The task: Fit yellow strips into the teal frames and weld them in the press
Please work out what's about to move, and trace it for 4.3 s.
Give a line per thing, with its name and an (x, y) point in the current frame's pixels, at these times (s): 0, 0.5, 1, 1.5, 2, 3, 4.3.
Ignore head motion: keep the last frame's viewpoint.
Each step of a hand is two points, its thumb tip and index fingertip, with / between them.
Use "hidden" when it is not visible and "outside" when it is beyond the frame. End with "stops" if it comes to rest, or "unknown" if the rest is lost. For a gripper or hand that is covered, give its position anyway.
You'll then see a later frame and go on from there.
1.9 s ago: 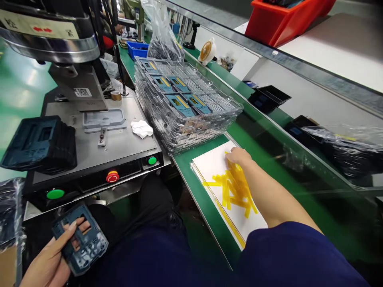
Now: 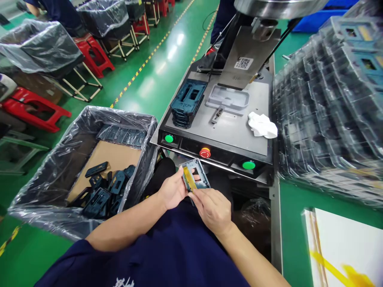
teal plastic frame: (195, 177) (195, 176) (196, 175) (239, 105) (231, 96) (230, 94) (240, 97)
yellow strip: (190, 179) (189, 177) (192, 179) (235, 108) (226, 97) (224, 95) hidden
left hand: (182, 166)/(195, 171) (184, 168)/(196, 170) (182, 166)/(188, 166) (151, 160)/(144, 155) (152, 161)/(146, 157) (152, 160)/(145, 156) (149, 154)/(141, 147)
right hand: (193, 193)/(191, 191) (191, 192)/(191, 187) (202, 188)/(207, 166) (241, 118)/(251, 100) (235, 104)/(237, 97) (225, 107)/(225, 103) (244, 165)/(240, 167)

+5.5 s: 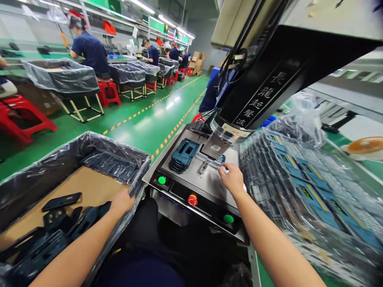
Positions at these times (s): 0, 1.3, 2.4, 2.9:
teal plastic frame: (218, 159) (183, 213) (178, 238) (182, 234)
yellow strip: hidden (180, 214) (180, 231) (183, 226)
left hand: (133, 195)/(129, 194) (134, 194)/(131, 187) (176, 228)/(173, 224) (176, 217)/(174, 207)
right hand: (219, 167)/(220, 165) (191, 226)/(191, 225) (183, 235)/(182, 231) (193, 227)/(186, 223)

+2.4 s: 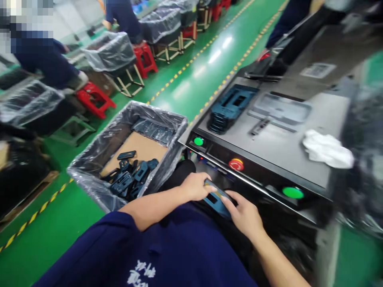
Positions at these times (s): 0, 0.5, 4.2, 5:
teal plastic frame: (233, 100) (233, 100) (217, 67) (209, 185)
yellow strip: hidden hidden outside (235, 182)
left hand: (216, 189)/(212, 184) (216, 179)/(214, 170) (239, 105)/(217, 68) (211, 178)/(211, 177)
right hand: (223, 196)/(222, 194) (237, 192)/(229, 187) outside (248, 192)/(248, 188)

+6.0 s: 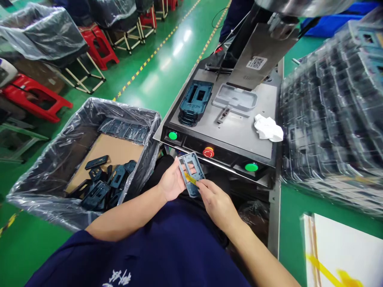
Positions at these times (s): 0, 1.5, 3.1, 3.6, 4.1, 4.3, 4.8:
teal plastic frame: (192, 174) (194, 177) (238, 94) (236, 95) (233, 93) (247, 95) (247, 95)
yellow strip: (191, 179) (187, 173) (235, 97) (234, 98) (230, 96) (237, 97) (237, 97)
left hand: (177, 157)/(193, 166) (194, 177)/(194, 173) (151, 155)/(147, 153) (151, 154)/(147, 154) (151, 154)/(147, 153) (150, 152)/(145, 149) (184, 157)/(179, 139)
right hand: (203, 189)/(194, 184) (195, 188)/(189, 181) (242, 106)/(245, 97) (237, 101)/(239, 94) (232, 104)/(233, 102) (230, 115)/(234, 106) (250, 166)/(243, 173)

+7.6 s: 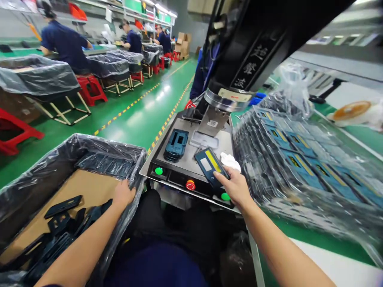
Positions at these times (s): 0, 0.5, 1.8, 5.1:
teal plastic frame: (211, 167) (194, 210) (185, 213) outside
yellow strip: (214, 162) (194, 203) (186, 207) outside
left hand: (133, 186)/(129, 182) (178, 196)/(175, 191) (176, 197)/(175, 195) unknown
right hand: (214, 171)/(215, 167) (200, 211)/(195, 205) (190, 218)/(189, 205) (344, 257)/(332, 248)

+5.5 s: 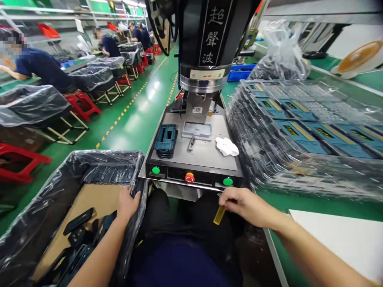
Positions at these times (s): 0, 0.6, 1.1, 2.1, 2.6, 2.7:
teal plastic frame: (166, 137) (168, 136) (162, 142) (179, 207) stops
yellow strip: (220, 214) (193, 216) (193, 208) (184, 200) (175, 201) (174, 201)
right hand: (225, 203)/(223, 206) (199, 214)/(198, 212) (200, 203)/(199, 205) (195, 209)/(189, 204) (181, 215)/(174, 210) (179, 215)/(174, 210)

